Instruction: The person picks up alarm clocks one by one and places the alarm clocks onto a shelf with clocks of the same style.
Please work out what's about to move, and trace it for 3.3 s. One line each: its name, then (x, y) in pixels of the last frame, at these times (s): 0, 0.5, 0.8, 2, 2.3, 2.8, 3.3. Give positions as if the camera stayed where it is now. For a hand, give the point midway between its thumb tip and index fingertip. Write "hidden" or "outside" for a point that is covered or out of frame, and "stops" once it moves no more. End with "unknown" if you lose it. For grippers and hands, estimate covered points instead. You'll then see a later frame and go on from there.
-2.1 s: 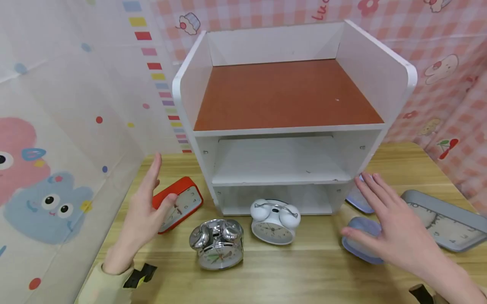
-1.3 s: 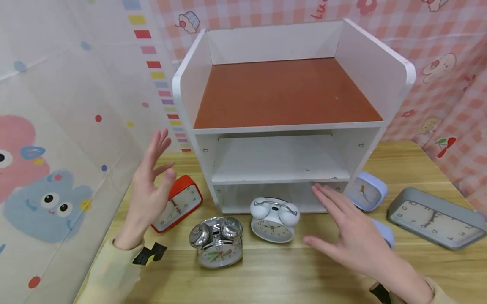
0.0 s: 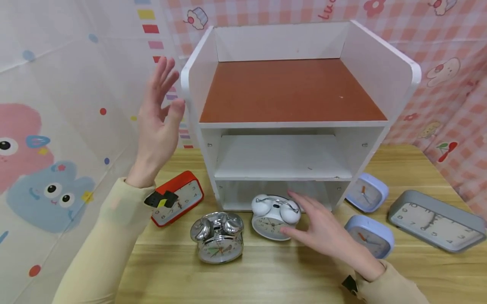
white twin-bell alarm clock: (275, 219) (275, 219) (275, 219) (275, 219) (276, 219) (283, 213) (295, 196)
left hand: (178, 83) (189, 74) (195, 76) stops
right hand: (282, 206) (280, 206) (277, 206) (276, 208) (277, 207) (284, 202) (295, 189)

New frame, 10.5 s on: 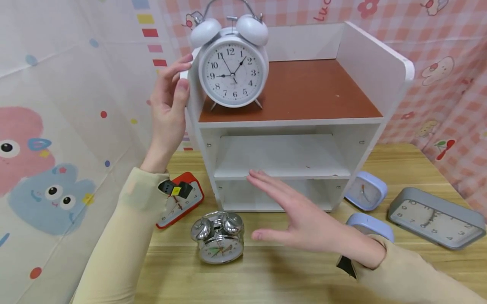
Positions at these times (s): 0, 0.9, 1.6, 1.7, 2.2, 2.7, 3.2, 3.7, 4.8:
silver twin-bell alarm clock: (219, 238) (219, 238) (219, 238) (219, 238) (218, 238) (218, 238) (221, 239) (226, 241) (262, 222)
right hand: (249, 202) (236, 217) (225, 221) (224, 222) (222, 230) (222, 231) (224, 232) (230, 233) (267, 215)

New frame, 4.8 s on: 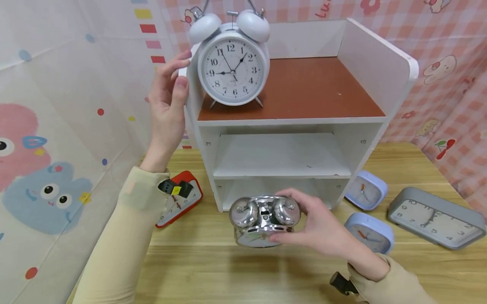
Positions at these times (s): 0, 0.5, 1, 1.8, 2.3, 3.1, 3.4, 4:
silver twin-bell alarm clock: (263, 223) (295, 192) (320, 160) (347, 90) (348, 64) (343, 60) (337, 63) (336, 62)
right hand: (267, 215) (297, 189) (326, 160) (360, 88) (359, 60) (348, 55) (344, 58) (350, 56)

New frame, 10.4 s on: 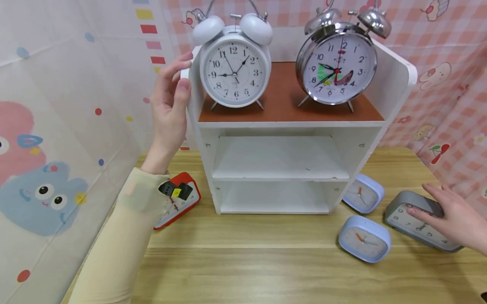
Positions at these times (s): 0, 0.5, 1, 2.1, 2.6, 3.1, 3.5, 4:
gray rectangular alarm clock: (431, 221) (431, 221) (428, 224) (431, 213) (426, 206) (408, 206) (382, 206) (355, 203)
right hand: (408, 193) (411, 202) (411, 204) (418, 190) (415, 186) (396, 191) (373, 196) (350, 196)

